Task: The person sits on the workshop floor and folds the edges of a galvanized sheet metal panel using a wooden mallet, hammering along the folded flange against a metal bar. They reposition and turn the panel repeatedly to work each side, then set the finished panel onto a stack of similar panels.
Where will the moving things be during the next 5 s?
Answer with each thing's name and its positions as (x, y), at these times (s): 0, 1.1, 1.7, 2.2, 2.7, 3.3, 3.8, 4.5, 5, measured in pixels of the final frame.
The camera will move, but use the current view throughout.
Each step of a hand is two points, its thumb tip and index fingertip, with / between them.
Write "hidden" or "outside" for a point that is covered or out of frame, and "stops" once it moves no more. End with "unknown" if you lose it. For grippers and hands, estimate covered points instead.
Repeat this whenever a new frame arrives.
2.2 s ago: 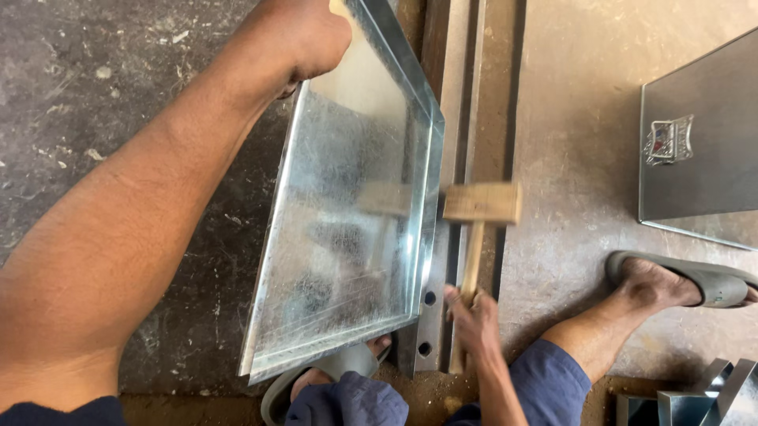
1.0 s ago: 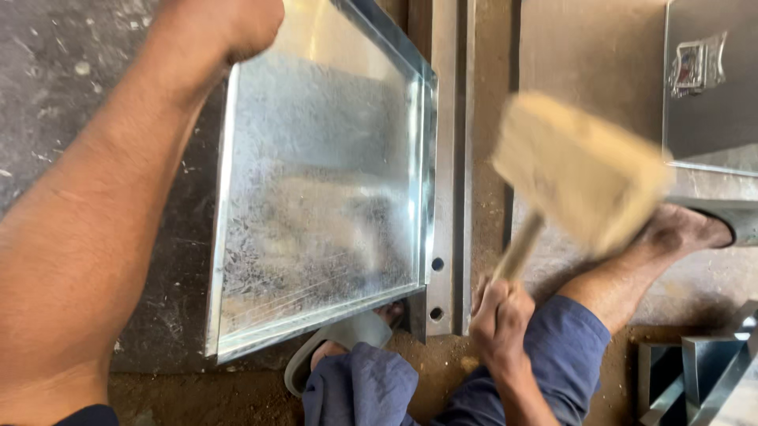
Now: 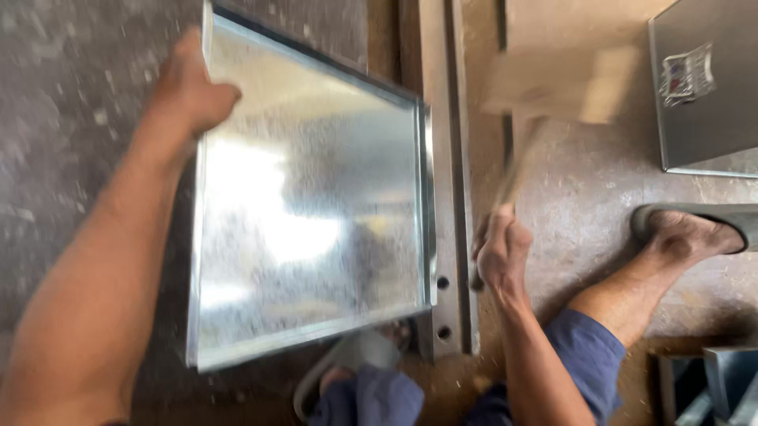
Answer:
square galvanized sheet metal panel: (317, 199) (318, 199) (313, 200) (298, 206) (314, 199) (311, 198) (309, 193) (309, 199) (311, 191)
wooden mallet: (551, 101) (471, 122) (492, 185) (480, 198) (558, 159) (463, 203) (560, 276) (487, 311) (472, 308)
left hand: (235, 88)/(216, 44) (233, 100)/(220, 63) (230, 105)/(211, 69) (234, 236)/(223, 200) (237, 225)/(232, 195) (235, 226)/(230, 195) (240, 224)/(230, 201) (241, 227)/(233, 204) (246, 222)/(228, 193)
right hand: (495, 213)/(477, 233) (481, 192)/(469, 227) (451, 261)/(460, 287) (427, 282)/(449, 306) (504, 284)/(485, 301) (479, 304)/(475, 320) (492, 361)/(484, 378) (483, 396)/(473, 407) (480, 390)/(471, 410)

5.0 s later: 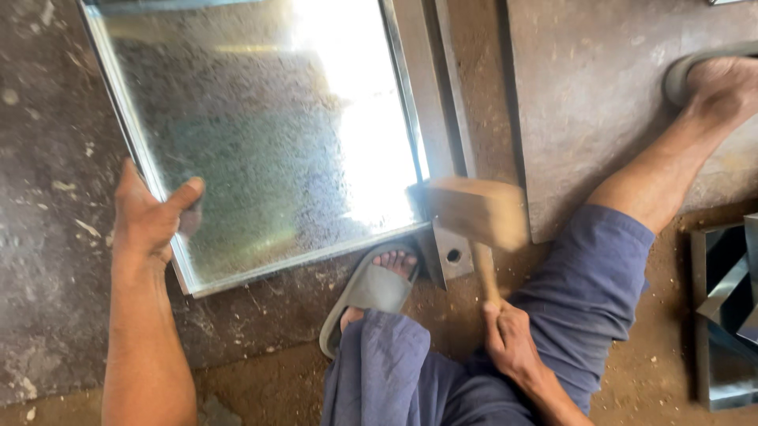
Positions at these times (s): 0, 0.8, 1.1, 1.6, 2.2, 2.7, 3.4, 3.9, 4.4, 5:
square galvanized sheet metal panel: (263, 128) (270, 132) (272, 131) (283, 139) (285, 137) (284, 136) (292, 134) (303, 129) (295, 131) (293, 127)
wooden mallet: (476, 218) (539, 97) (538, 55) (469, 0) outside outside (454, 50) (463, 88) (485, 202) (489, 198)
left hand: (198, 183)/(166, 154) (197, 178)/(167, 146) (197, 178)/(165, 146) (197, 177)/(166, 141) (198, 176)/(164, 140) (198, 174)/(156, 139) (213, 168)/(176, 156) (336, 136)/(324, 118) (412, 118)/(415, 106) (406, 115)/(407, 111)
right hand: (495, 298)/(489, 317) (495, 209)/(483, 235) (492, 180)/(479, 211) (475, 133)/(470, 175) (465, 93)/(463, 138) (456, 81)/(458, 123) (428, 168)/(443, 186) (418, 188)/(435, 209) (476, 292)/(481, 312) (492, 295)/(488, 304)

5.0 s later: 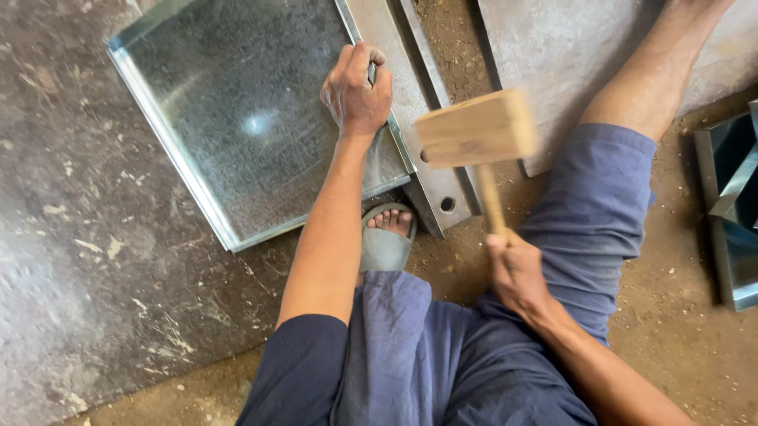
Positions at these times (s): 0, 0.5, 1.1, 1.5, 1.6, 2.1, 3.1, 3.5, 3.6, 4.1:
square galvanized sheet metal panel: (263, 101) (262, 106) (259, 103) (275, 125) (281, 137) stops
wooden mallet: (477, 140) (622, 118) (574, 122) (461, 109) (458, 100) outside outside outside outside outside
left hand: (377, 67)/(377, 61) (376, 65)/(376, 60) (377, 66)/(376, 60) (392, 83)/(389, 74) (396, 95)/(394, 88) (386, 74)/(388, 62) (390, 74)/(388, 66) (389, 72)/(390, 67) (388, 70)/(387, 64) (348, 75)/(323, 47)
right hand: (494, 238)/(492, 248) (527, 233)/(505, 246) (513, 228)/(502, 257) (482, 188)/(483, 218) (478, 180)/(478, 211) (477, 77)/(467, 110) (462, 45)/(451, 68) (459, 31)/(449, 58) (452, 32)/(448, 66) (472, 103)/(464, 131)

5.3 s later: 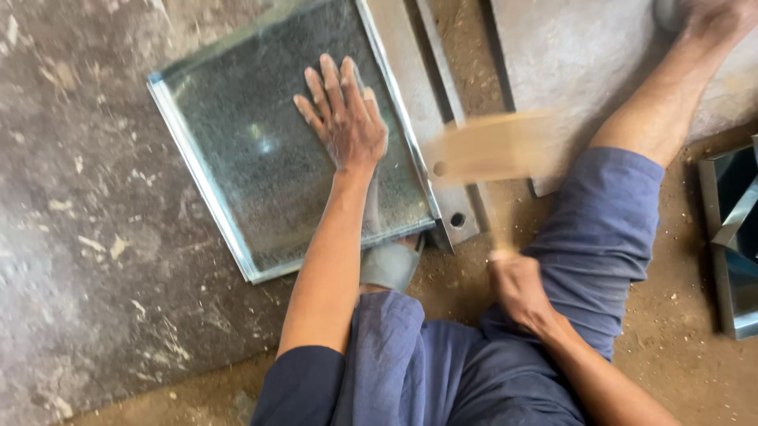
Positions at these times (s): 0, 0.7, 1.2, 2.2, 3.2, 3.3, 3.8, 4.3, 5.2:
square galvanized sheet metal panel: (296, 136) (300, 155) (299, 151) (300, 140) (299, 140) (295, 140) (297, 141) (304, 147) (319, 61)
wooden mallet: (495, 156) (591, 147) (601, 132) (600, 38) outside (440, 15) outside (559, 53) (551, 61)
left hand: (366, 94)/(344, 62) (375, 89)/(349, 58) (377, 89)/(353, 55) (374, 88)/(349, 50) (371, 89)/(348, 50) (372, 90)/(349, 51) (369, 87)/(347, 50) (410, 93)/(367, 65) (351, 185)/(376, 153)
right hand: (513, 249)/(505, 269) (541, 256)/(525, 270) (563, 238)/(545, 257) (528, 164)/(509, 186) (492, 108)/(484, 132) (480, 106)/(476, 135) (489, 60)/(478, 92) (535, 136)/(554, 161) (578, 170)/(586, 190)

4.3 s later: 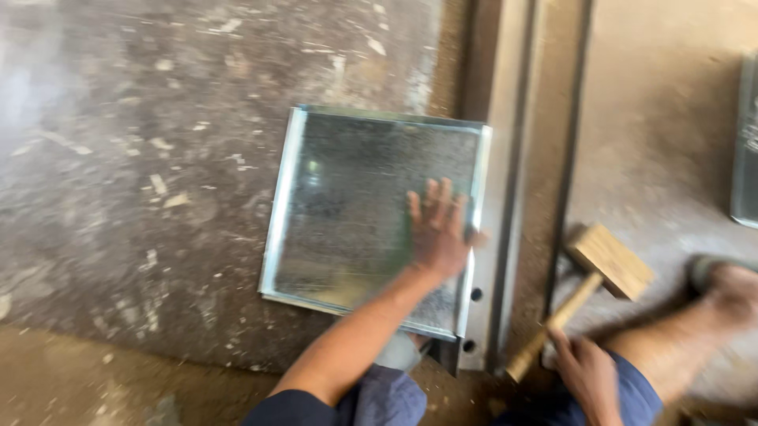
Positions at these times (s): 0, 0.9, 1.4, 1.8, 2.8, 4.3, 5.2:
square galvanized sheet metal panel: (377, 221) (432, 174) (419, 195) (416, 199) (362, 184) (323, 210) (338, 196)
wooden mallet: (604, 267) (596, 269) (596, 269) (596, 269) (596, 269) (598, 276) (509, 288)
left hand: (482, 232)/(460, 194) (397, 272)/(435, 261) (418, 296)/(428, 286) (396, 310)/(400, 300) (386, 332)/(385, 314) (454, 304)/(451, 308) (450, 302)/(452, 300)
right hand: (559, 319)/(565, 348) (584, 369)/(585, 391) (583, 371)/(586, 388) (548, 295)/(546, 316) (473, 246)/(472, 265) (551, 321)/(544, 330) (500, 382)/(491, 400)

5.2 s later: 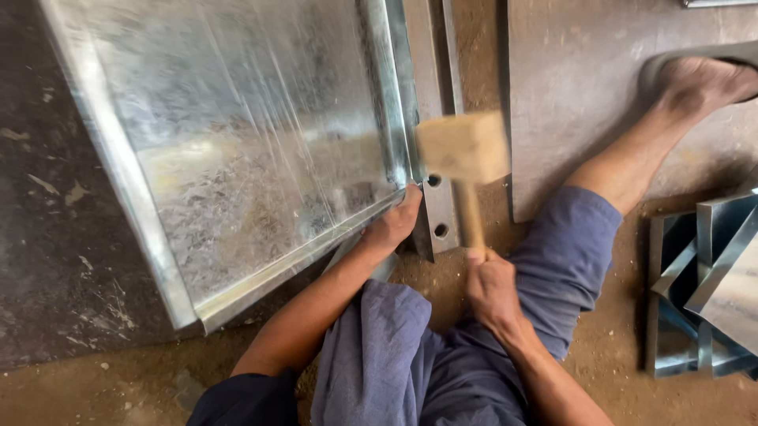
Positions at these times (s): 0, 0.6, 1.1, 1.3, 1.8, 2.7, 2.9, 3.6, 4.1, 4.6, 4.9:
square galvanized sheet metal panel: (249, 118) (247, 114) (236, 115) (232, 122) (240, 110) (275, 69) (276, 72) (266, 69) (268, 75) (269, 76) (258, 58)
wooden mallet: (463, 157) (658, 144) (506, 174) (602, 183) (476, 142) (459, 62) (459, 63) (473, 23) (470, 29) outside outside
left hand: (409, 192)/(411, 190) (412, 185)/(411, 186) (406, 186)/(409, 183) (409, 186)/(410, 183) (410, 189)/(408, 188) outside outside outside outside outside outside
right hand: (473, 250)/(469, 268) (518, 254)/(495, 258) (484, 258)/(476, 274) (491, 257)/(481, 280) (477, 238)/(473, 264) (410, 159)/(407, 162) (411, 160)/(411, 168) (456, 139)/(466, 158) (456, 143)/(468, 161) (518, 80)/(495, 109) (480, 65)/(475, 105)

